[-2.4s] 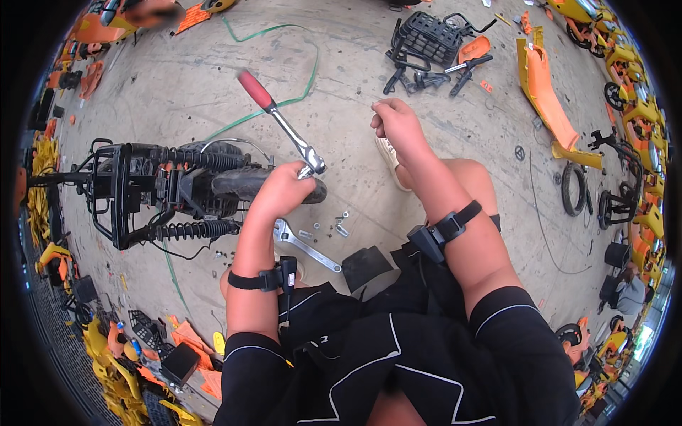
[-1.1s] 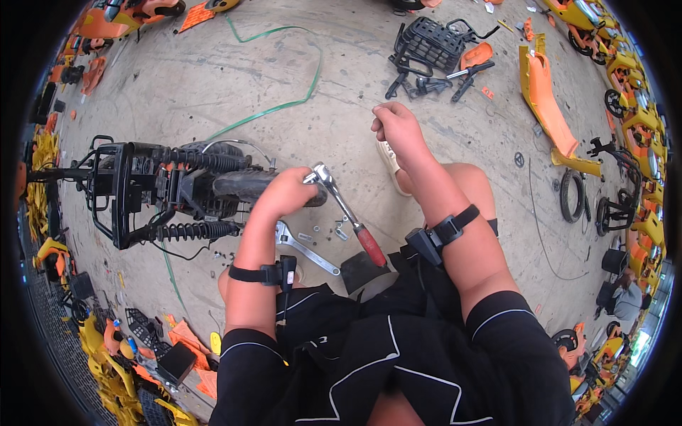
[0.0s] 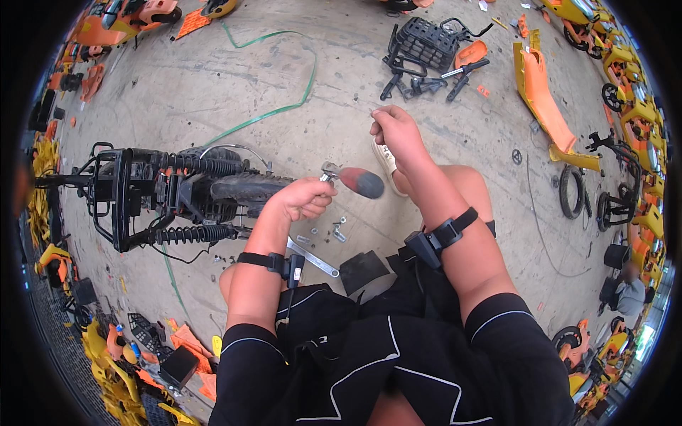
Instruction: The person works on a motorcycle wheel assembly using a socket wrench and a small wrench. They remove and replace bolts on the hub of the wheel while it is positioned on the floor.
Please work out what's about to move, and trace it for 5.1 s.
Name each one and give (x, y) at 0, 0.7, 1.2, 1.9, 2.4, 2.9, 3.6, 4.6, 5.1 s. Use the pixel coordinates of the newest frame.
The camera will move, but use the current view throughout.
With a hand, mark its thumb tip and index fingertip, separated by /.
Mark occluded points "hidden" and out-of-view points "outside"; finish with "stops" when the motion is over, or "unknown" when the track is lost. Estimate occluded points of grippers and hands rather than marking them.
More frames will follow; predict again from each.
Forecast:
red-handled ratchet wrench: (352, 178) (335, 163) (287, 135) (353, 200) (315, 178) (287, 212) (286, 204) (294, 209) (292, 206)
slim chrome socket: (325, 179) (350, 207) (294, 172) (293, 174) (248, 170) (216, 208) (271, 215) (284, 222) (281, 217)
left hand: (333, 191)/(319, 191) (358, 222)/(345, 221) (301, 180)/(298, 179) (304, 182)/(306, 182) (265, 171)/(267, 172) (230, 194)/(228, 190) (287, 223)/(282, 227) (296, 231)/(297, 234) (292, 223)/(293, 225)
right hand: (376, 114)/(372, 114) (374, 119)/(370, 121) (378, 118)/(373, 121) (348, 132)/(345, 141) (332, 121)/(310, 138) (292, 198)/(300, 225) (298, 215)/(304, 206) (302, 213)/(294, 211) (300, 213)/(303, 213)

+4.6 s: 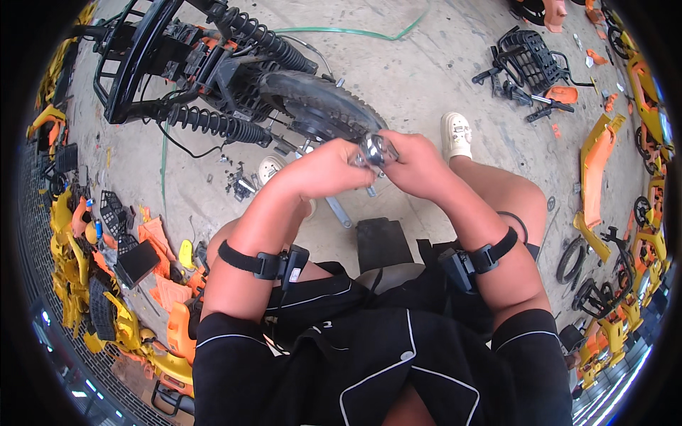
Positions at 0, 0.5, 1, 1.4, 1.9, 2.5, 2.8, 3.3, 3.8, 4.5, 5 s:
red-handled ratchet wrench: (377, 150) (372, 144) (371, 145) (393, 184) (394, 185) (431, 168) (436, 161) (448, 148) (438, 132) (426, 140) (418, 157)
black wheel with hub motor: (320, 109) (320, 109) (320, 109) (320, 109) (320, 109) (323, 113) (322, 113) (314, 128) (309, 120) (320, 132) (308, 128)
slim chrome socket: (358, 159) (353, 150) (352, 149) (357, 150) (356, 146) (424, 91) (429, 85) (448, 67) (441, 53) (418, 67) hidden
left hand: (370, 178)/(366, 180) (365, 164)/(363, 166) (360, 165)/(364, 162) (361, 165)/(360, 159) (357, 155)/(350, 152) (313, 80)/(299, 97) (340, 80)/(304, 101) (318, 112)/(279, 128) (313, 101)/(277, 116) (293, 132)/(271, 126) (386, 133)/(377, 127)
right hand: (385, 159)/(376, 152) (376, 156)/(377, 158) (373, 156)/(372, 161) (372, 173)/(371, 178) (371, 174)/(368, 174) (424, 125)/(420, 121) (427, 119)/(425, 114) (445, 99)/(440, 94) (434, 83)/(430, 79) (415, 95)/(410, 92) (412, 114)/(411, 120)

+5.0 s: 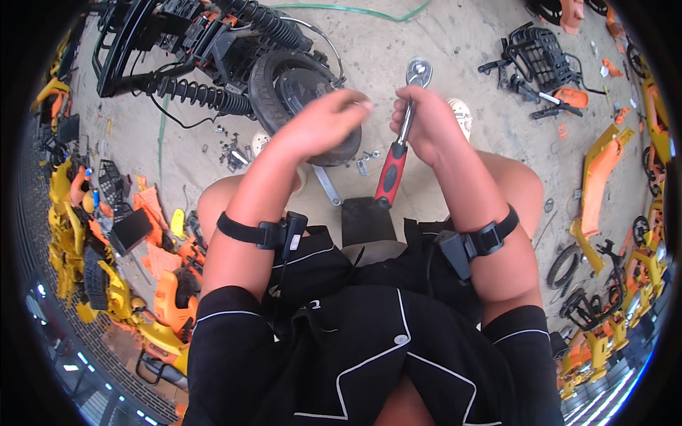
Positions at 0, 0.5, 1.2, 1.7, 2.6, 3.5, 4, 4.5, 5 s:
red-handled ratchet wrench: (403, 136) (397, 113) (395, 79) (460, 87) (444, 156) (386, 167) (366, 122) (389, 103) (378, 118)
thick chrome socket with hex end: hidden (252, 238) (252, 238) (252, 238) (260, 236) (188, 208) (133, 154) (363, 56) (341, 63)
left hand: (369, 109)/(363, 103) (400, 132)/(401, 138) (410, 120)/(414, 120) (418, 136)/(418, 128) (271, 238)/(262, 238) (198, 204)/(197, 201) (109, 154)/(139, 109) (327, 80)/(328, 31) (296, 53)/(344, 26)
right hand: (399, 92)/(398, 98) (432, 105)/(419, 97) outside (510, 10)/(492, 19) (447, 140)/(438, 157) (406, 135)/(410, 141) (384, 99)/(397, 100) (388, 101)/(400, 101) (376, 122)/(390, 118)

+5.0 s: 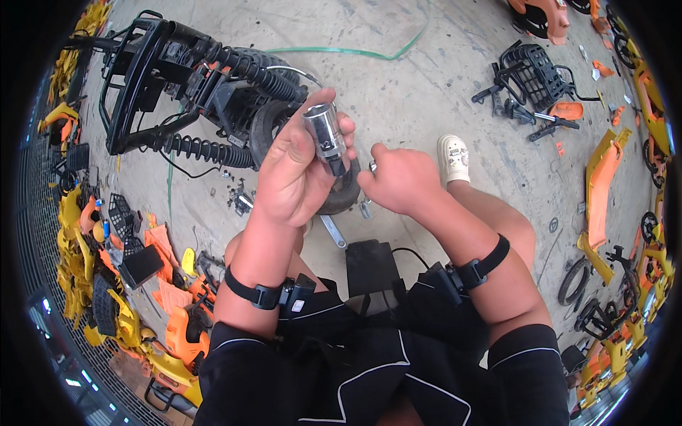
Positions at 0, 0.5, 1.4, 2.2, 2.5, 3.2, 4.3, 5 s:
red-handled ratchet wrench: (373, 170) (366, 178) (360, 153) (285, 202) (295, 195) (289, 197) (328, 174) (338, 110)
slim chrome socket: hidden hidden hidden (386, 226) hidden hidden (381, 190) (381, 190)
thick chrome socket with hex end: (326, 138) (313, 132) (332, 148) (275, 177) (285, 175) (283, 176) (314, 155) (345, 125)
small silver axle nut: (377, 196) (377, 196) (377, 196) (377, 196) (387, 186) (374, 184) (330, 96) (359, 94)
left hand: (284, 132)/(330, 92) (337, 120)/(343, 108) (355, 141)/(356, 150) (288, 159)/(296, 164) (296, 161)/(303, 164) (277, 160)/(292, 164) (306, 109)/(335, 108) (350, 132)/(315, 90)
right hand: (371, 175)/(385, 169) (374, 160)/(386, 159) (365, 114)/(356, 130) (384, 210)/(391, 210) (386, 195)/(394, 186) (379, 202)/(377, 199) (376, 92)/(371, 81) (333, 143)/(353, 136)

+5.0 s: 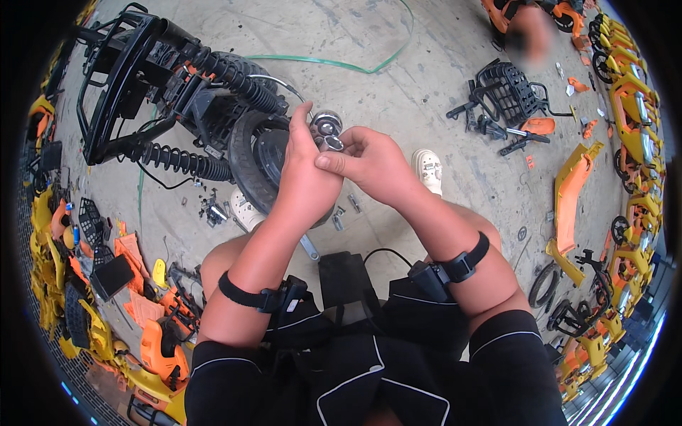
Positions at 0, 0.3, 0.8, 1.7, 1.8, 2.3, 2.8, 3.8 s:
red-handled ratchet wrench: (325, 128) (308, 188) (322, 176) (300, 185) (301, 184) (284, 179) (273, 220) (216, 212)
thick chrome socket with hex end: (331, 144) (346, 141) (366, 113) (344, 138) (344, 137) (334, 123) (335, 130) (233, 162)
small silver axle nut: (373, 127) (382, 129) (397, 131) hidden hidden hidden hidden hidden
left hand: (336, 151)/(303, 106) (329, 140)/(318, 120) (310, 122)/(330, 100) (306, 126)/(322, 104) (306, 124)/(324, 104) (284, 102)/(317, 106) (297, 107)/(308, 128) (180, 166)/(216, 175)
right hand: (319, 162)/(337, 155) (350, 122)/(352, 139) (385, 99)/(369, 109) (357, 114)/(343, 153) (358, 113)/(342, 152) (349, 102)/(333, 139) (350, 100)/(346, 130) (337, 230)/(345, 227)

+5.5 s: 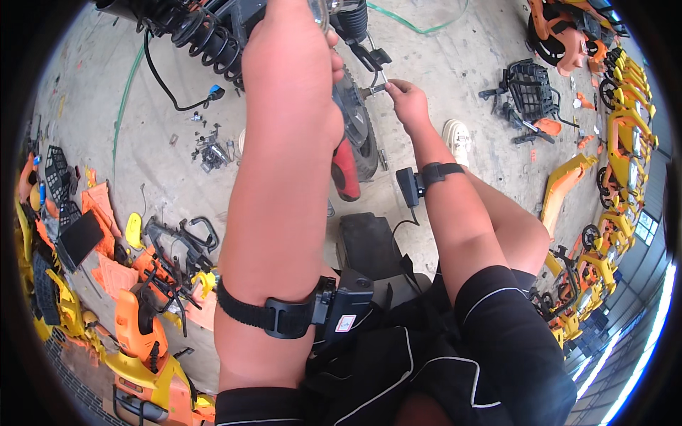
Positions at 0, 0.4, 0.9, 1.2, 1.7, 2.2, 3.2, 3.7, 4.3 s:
red-handled ratchet wrench: (339, 133) (353, 138) (344, 108) (352, 107) (358, 108) (365, 121) (376, 115) (375, 102) (378, 110)
small silver axle adjuster bracket: (378, 82) (376, 82) (381, 80) (381, 80) (393, 85) (389, 82) (385, 80) (379, 82) (376, 85)
left hand: outside/(319, 13) outside outside/(332, 5) outside/(342, 7) outside/(348, 11) outside outside/(362, 14) outside/(366, 5) outside/(371, 4)
right hand: (386, 85)/(387, 84) (384, 82)/(385, 80) (380, 85)/(385, 81) (383, 85)/(385, 83) (398, 89)/(397, 88) (388, 78)/(389, 76) (373, 70)/(378, 76) (381, 88)/(377, 95) (372, 84)/(369, 96)

